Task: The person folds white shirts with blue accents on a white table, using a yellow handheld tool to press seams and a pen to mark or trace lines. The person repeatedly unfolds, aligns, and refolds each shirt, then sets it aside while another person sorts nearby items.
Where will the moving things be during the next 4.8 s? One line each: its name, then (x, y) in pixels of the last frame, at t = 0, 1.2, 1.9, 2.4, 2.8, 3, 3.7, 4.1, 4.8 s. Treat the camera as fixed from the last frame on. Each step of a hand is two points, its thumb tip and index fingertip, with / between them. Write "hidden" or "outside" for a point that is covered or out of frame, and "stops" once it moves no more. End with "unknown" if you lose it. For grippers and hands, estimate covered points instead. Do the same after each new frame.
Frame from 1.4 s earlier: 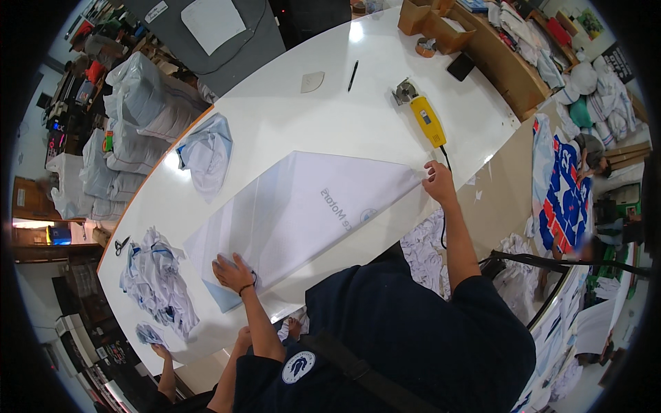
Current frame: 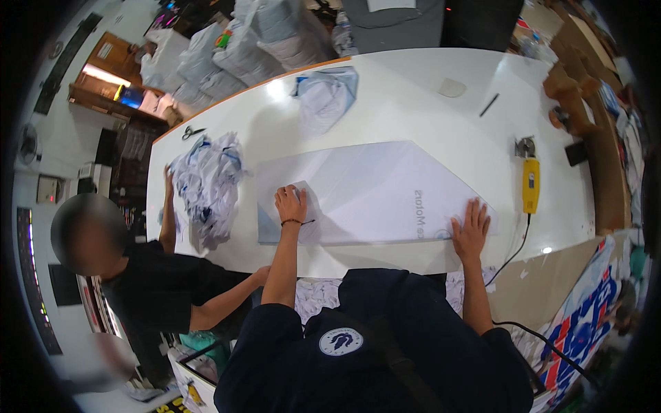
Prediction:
white shirt panel with pale blue corner and Motors print: (367, 196) (400, 201) (405, 198) (353, 203) (356, 196) stops
small translucent curved template: (451, 88) (451, 88) (454, 87) (447, 116) (449, 125) (451, 138) (467, 158) (471, 161) (457, 223)
left hand: (304, 192)/(294, 189) (331, 196)/(316, 186) (353, 201)/(331, 189) (299, 204)/(282, 202) (332, 192)/(322, 183) (372, 203)/(367, 194) (412, 226)/(411, 218) (416, 222)/(416, 214) (444, 222)/(443, 214)
right hand: (454, 220)/(473, 201) (489, 181)/(493, 178) (439, 97)/(453, 81) (427, 126)/(443, 108) (433, 134)/(456, 123) (438, 146)/(457, 135) (450, 159)/(467, 150) (460, 163)/(466, 153) (453, 227)/(464, 223)

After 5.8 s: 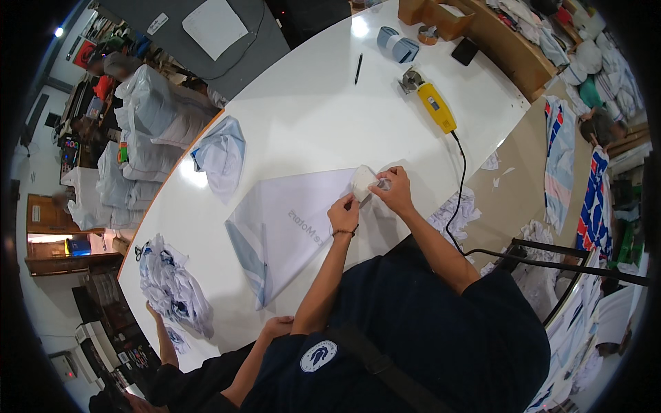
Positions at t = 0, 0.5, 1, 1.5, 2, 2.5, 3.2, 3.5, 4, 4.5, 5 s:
small translucent curved template: (362, 182) (365, 183) (365, 183) (366, 182) (366, 182) (368, 182) (368, 180) (367, 180) (366, 178) (365, 176) (309, 143)
black pen: (358, 69) (358, 69) (358, 69) (358, 69) (350, 77) (377, 150) (362, 186) (358, 180) (384, 144) (337, 109) (339, 100)
left hand: (355, 199)/(351, 193) (355, 199)/(354, 194) (358, 201)/(357, 193) (373, 210)/(370, 197) (380, 210)/(374, 193) (386, 199)/(377, 187) (392, 202)/(388, 192) (390, 200)/(383, 190) (382, 195)/(375, 185) (376, 189)/(373, 175) (336, 158)/(335, 147)
right hand: (372, 189)/(379, 178) (374, 190)/(380, 179) (375, 189)/(382, 178) (367, 119)/(372, 115) (358, 93)/(364, 86) (367, 165)/(368, 163) (366, 202)/(366, 197) (361, 195)/(362, 192) (378, 147)/(380, 144) (357, 113)/(359, 102) (427, 111)/(442, 113)

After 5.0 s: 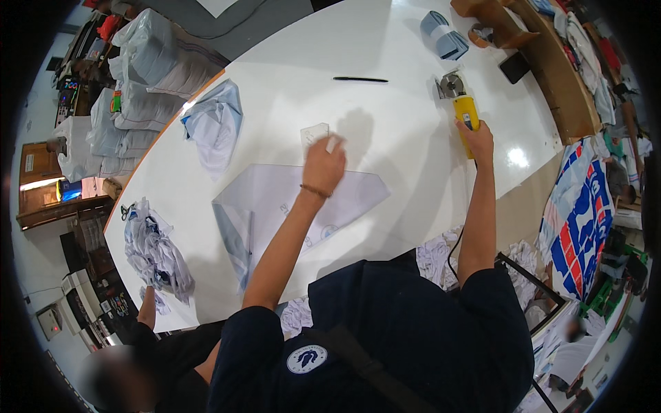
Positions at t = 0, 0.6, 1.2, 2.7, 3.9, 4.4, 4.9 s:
white shirt panel with pale blue corner and Motors print: (281, 212) (300, 198) (327, 188) stops
yellow electric rotary cutter: (466, 120) (472, 162) (451, 243) (437, 210) (416, 205) (405, 199) (400, 190)
left hand: (343, 157)/(344, 144) (394, 193)/(398, 177) (371, 174)/(369, 157) (340, 185)/(326, 158) (344, 187)/(328, 158) stops
right hand: (457, 122)/(471, 127) (465, 169)/(465, 166) (440, 255)/(453, 240) (435, 209)/(444, 208) (420, 196)/(424, 203) (415, 186)/(417, 197) (417, 174)/(415, 185)

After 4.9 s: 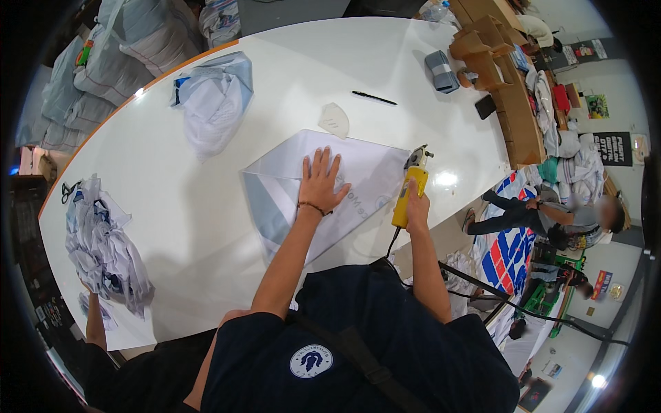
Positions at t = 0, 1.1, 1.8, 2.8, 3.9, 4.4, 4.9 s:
white shirt panel with pale blue corner and Motors print: (323, 188) (169, 250) hidden hidden hidden hidden hidden
white shirt panel with blue and navy stripes: (214, 100) (214, 100) (214, 101) (291, 296) (242, 196) (385, 162) (348, 198)
yellow electric rotary cutter: (411, 190) (455, 164) (462, 149) (466, 154) stops
left hand: (347, 185)/(338, 156) (145, 265)/(136, 260) (213, 155)/(210, 149) unknown
right hand: (412, 181)/(405, 190) (455, 158)/(447, 164) (460, 148)/(469, 151) (327, 142)/(319, 123) (440, 98)/(432, 80) (579, 117)/(565, 100) (487, 62)/(505, 31)

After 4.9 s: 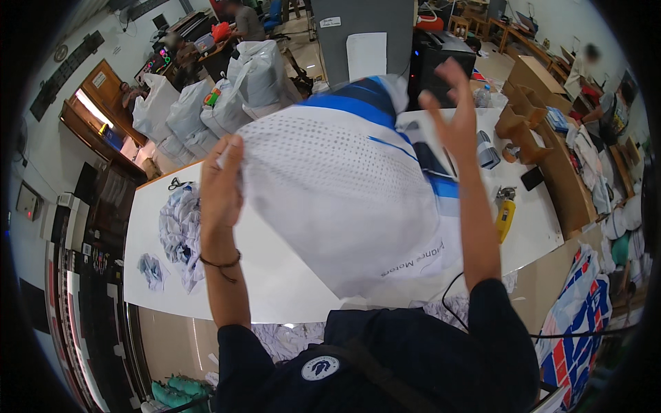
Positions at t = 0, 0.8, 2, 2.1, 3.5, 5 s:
white shirt panel with blue and navy stripes: (351, 191) (316, 173) (353, 243) (353, 243) (351, 236) (348, 230)
left hand: (235, 145)/(245, 148) (163, 109)/(168, 105) (248, 294)/(246, 285) (248, 286)/(246, 280) (263, 215)/(261, 218) (268, 228)/(252, 229)
right hand: (422, 103)/(436, 80) (463, 166)/(461, 152) (463, 257)/(462, 252) (460, 249)/(461, 245) (419, 204)/(420, 202) (420, 206)/(426, 196)

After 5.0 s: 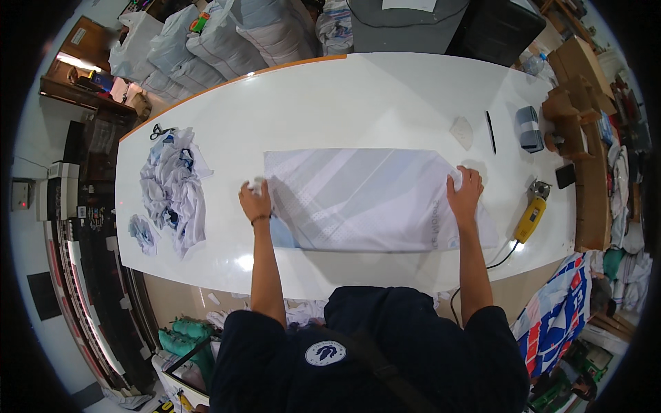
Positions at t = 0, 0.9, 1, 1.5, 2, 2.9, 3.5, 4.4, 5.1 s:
white shirt panel with blue and navy stripes: (364, 199) (363, 213) (363, 212) (364, 209) (362, 210) (358, 211) (366, 217) (363, 210) (365, 217)
left hand: (266, 181)/(248, 182) (243, 228)/(232, 224) (256, 220)/(243, 210) (269, 215)/(248, 203) (262, 217)/(238, 208) (410, 222)/(413, 207) (446, 256)/(457, 244) (294, 197)/(283, 191) (256, 192)/(235, 196)
right hand: (449, 180)/(459, 169) (462, 235)/(477, 230) (468, 235)/(481, 232) (475, 242)/(478, 244) (477, 243)/(477, 246) (481, 246)/(488, 242) (489, 256)/(492, 252) (446, 246)/(455, 237) (480, 253)/(488, 249)

